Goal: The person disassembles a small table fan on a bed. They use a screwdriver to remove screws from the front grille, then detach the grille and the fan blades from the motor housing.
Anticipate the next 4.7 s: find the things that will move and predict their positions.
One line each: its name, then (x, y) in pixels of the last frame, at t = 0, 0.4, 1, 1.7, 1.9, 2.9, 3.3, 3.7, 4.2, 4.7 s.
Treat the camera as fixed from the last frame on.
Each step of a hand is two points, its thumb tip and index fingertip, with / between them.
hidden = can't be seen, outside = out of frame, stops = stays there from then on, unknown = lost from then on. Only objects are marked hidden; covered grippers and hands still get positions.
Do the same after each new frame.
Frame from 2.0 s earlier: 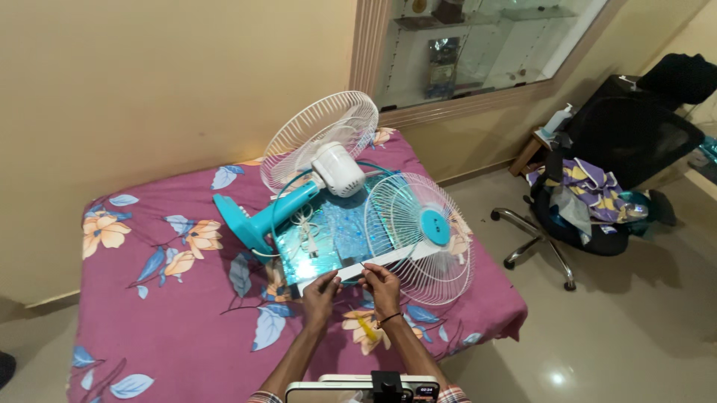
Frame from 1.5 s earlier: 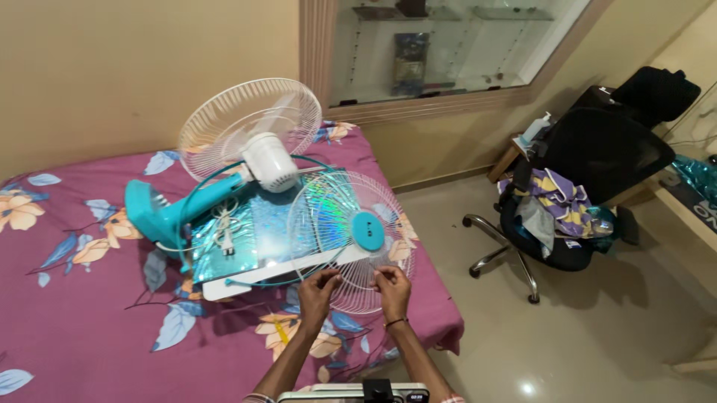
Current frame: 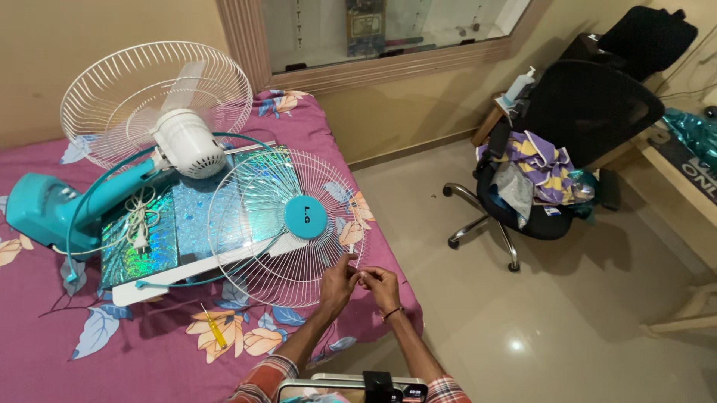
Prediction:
teal and white table fan body: (157, 163) (157, 163) (157, 163) (157, 163) (157, 163) (157, 163) (162, 171) (166, 167) (164, 162) (165, 138)
left hand: (359, 274)/(356, 255) (343, 277)/(346, 258) (239, 270)/(237, 256) (209, 277)/(199, 275) (173, 290)/(167, 288) (36, 231)/outside (73, 218)/(10, 225) (62, 211)/(35, 215) (53, 200)/(26, 199) (51, 166)/(24, 158)
right hand: (364, 273)/(361, 268) (366, 273)/(366, 273) (364, 274)/(360, 271) (342, 268)/(360, 260) (311, 250)/(329, 233) (169, 236)/(178, 220) (200, 185)/(222, 157) (193, 178)/(226, 139) (184, 157)/(212, 148) (186, 138)/(216, 125)

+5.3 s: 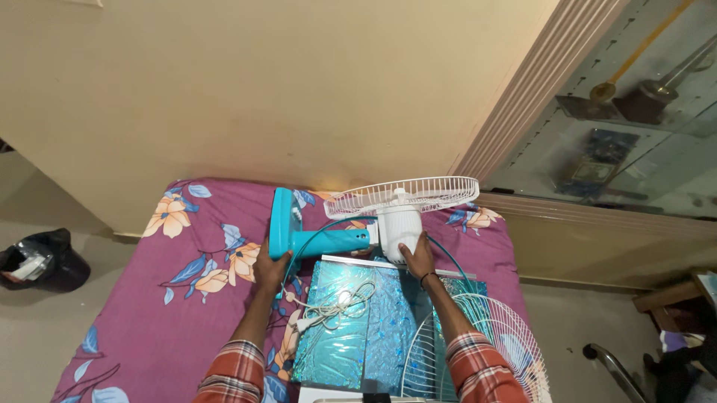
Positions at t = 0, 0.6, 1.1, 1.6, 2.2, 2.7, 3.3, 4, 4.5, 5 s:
white front grille with teal hub: (488, 367) (488, 367) (488, 367) (491, 399) (487, 384) (488, 381) (488, 370) (522, 362) (443, 353) (422, 324)
teal plastic rim ring: (381, 308) (381, 308) (381, 308) (381, 308) (381, 308) (386, 319) (392, 327) (413, 307) (373, 323) (366, 314)
left hand: (291, 252)/(271, 235) (298, 264)/(287, 258) (325, 296)/(317, 282) (410, 358)/(401, 343) (439, 395)/(435, 348) (454, 393)/(460, 376) (467, 383)/(471, 364) (389, 315)/(388, 321) (316, 346)/(318, 360) (275, 349)/(274, 365)
right hand: (398, 240)/(425, 224) (413, 262)/(422, 242) (462, 300)/(481, 282) (548, 396)/outside (540, 398)/outside (548, 402)/outside outside outside outside (501, 386)/outside

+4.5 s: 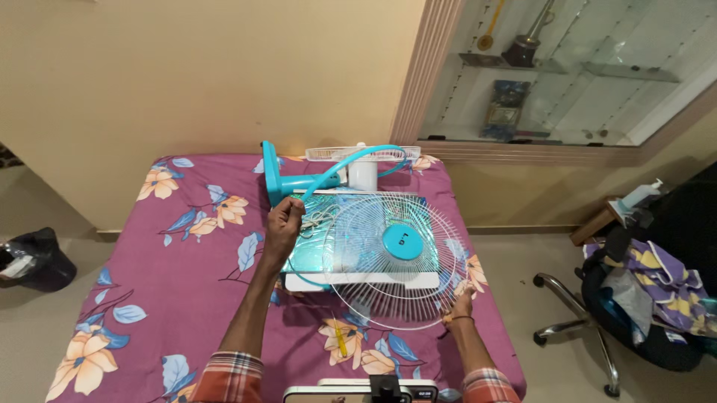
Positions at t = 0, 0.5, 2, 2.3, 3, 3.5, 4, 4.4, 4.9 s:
white front grille with teal hub: (401, 249) (383, 230) (388, 225) stops
teal plastic rim ring: (342, 213) (335, 206) (377, 197) (369, 201) (276, 219) (237, 234) (211, 245) stops
left hand: (300, 201)/(303, 216) (272, 201)/(273, 220) (291, 215)/(284, 209) (269, 223)/(276, 220) (195, 264)/(190, 254) (162, 275)/(150, 269) (132, 259)/(132, 246) (154, 251)/(150, 229) (172, 260)/(167, 247)
right hand: (478, 282)/(451, 285) (443, 260)/(441, 280) (468, 197)/(463, 202) (463, 222)/(452, 229) (361, 231)/(346, 213) (306, 224)/(310, 210) (271, 239)/(277, 232) (256, 249)/(266, 246) (253, 263)/(268, 244)

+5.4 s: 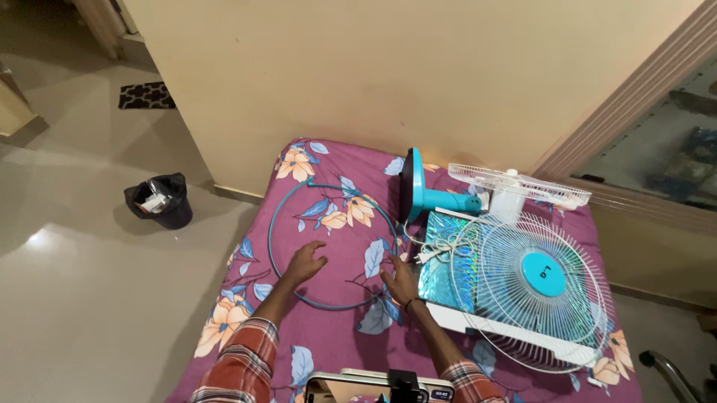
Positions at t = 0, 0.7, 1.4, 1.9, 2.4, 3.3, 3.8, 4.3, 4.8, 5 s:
white front grille with teal hub: (539, 281) (539, 281) (535, 283) (529, 284) (545, 281) (539, 266) (506, 256) (504, 265) (511, 271) (520, 269)
white power cord with plug: (446, 249) (446, 249) (446, 249) (446, 249) (446, 249) (426, 247) (366, 268) (370, 272) stops
left hand: (327, 259)/(325, 242) (454, 284)/(451, 264) (471, 296)/(454, 280) (454, 287)/(447, 296) (454, 274)/(454, 283) (438, 260)/(448, 247) (367, 277)/(373, 265) (377, 284)/(381, 274) (442, 252)/(439, 242) (464, 261)/(460, 253)
right hand: (380, 271)/(389, 253) (484, 304)/(489, 284) (606, 328)/(627, 328) (599, 323)/(596, 328) (622, 330)/(619, 328) (608, 330)/(598, 322) (576, 312)/(566, 304) (577, 320)/(568, 312) (595, 325)/(603, 322) (614, 318)/(623, 309)

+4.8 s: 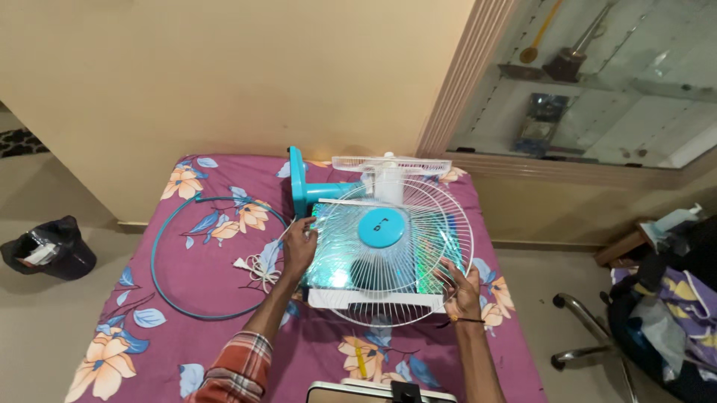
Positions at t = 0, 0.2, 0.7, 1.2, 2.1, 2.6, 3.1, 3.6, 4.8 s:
white front grille with teal hub: (385, 236) (388, 233) (391, 204) (380, 215) (381, 240) (381, 245) (380, 251) (384, 244) (387, 245)
left hand: (315, 230)/(313, 221) (331, 233)/(327, 227) (341, 240)/(331, 229) (324, 238)/(327, 231) (312, 248)/(318, 249) (311, 244)/(316, 244) (311, 245)/(299, 232) (377, 265)/(365, 239) (491, 287)/(491, 273)
right hand: (452, 266)/(462, 263) (460, 256)/(470, 247) (456, 227)/(470, 205) (427, 261)/(435, 236) (396, 301)/(387, 289) (376, 324)/(384, 313) (401, 291)/(404, 280) (412, 287)/(415, 280) (514, 327)/(516, 314)

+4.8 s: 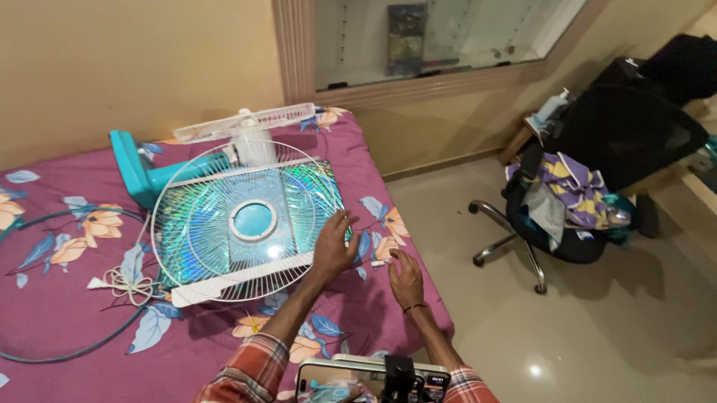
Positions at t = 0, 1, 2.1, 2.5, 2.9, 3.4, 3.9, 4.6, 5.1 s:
yellow screwdriver: (254, 326) hidden (261, 327) (268, 304) (276, 310) (299, 271) (307, 235) (328, 210) (312, 214)
left hand: (358, 234)/(355, 220) (271, 319)/(263, 304) (221, 339)/(210, 318) (216, 321)/(203, 299) (189, 313)/(184, 297) (196, 295)/(189, 278) (232, 259)/(219, 238) (273, 241)/(232, 224) (264, 254)/(227, 231)
right hand: (392, 263)/(392, 251) (343, 282)/(341, 272) (263, 334)/(266, 322) (272, 309)/(275, 301) (275, 306)/(279, 303) (299, 277)/(300, 267) (309, 237)/(309, 230) (334, 198)/(334, 204) (315, 201)/(317, 207)

